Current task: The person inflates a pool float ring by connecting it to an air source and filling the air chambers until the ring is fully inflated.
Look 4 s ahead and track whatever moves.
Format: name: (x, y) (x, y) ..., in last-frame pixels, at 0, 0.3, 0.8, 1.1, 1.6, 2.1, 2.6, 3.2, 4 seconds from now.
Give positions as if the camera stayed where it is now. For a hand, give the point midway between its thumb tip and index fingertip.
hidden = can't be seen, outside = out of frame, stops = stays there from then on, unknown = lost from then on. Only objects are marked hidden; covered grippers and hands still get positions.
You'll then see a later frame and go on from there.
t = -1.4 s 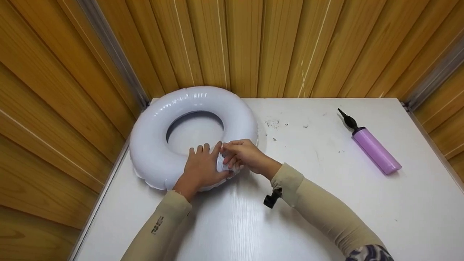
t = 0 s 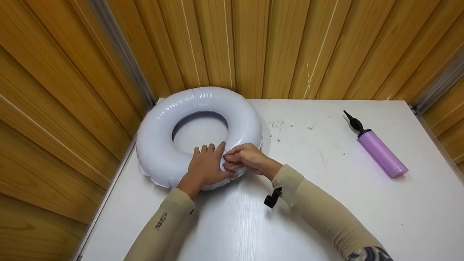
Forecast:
left hand: (235, 161) (234, 161) (230, 162) (229, 162) (230, 162) (230, 162) (230, 161) (175, 141) (143, 155)
right hand: (227, 161) (228, 161) (228, 162) (228, 163) (228, 162) (228, 160) (228, 160) (250, 141) (260, 127)

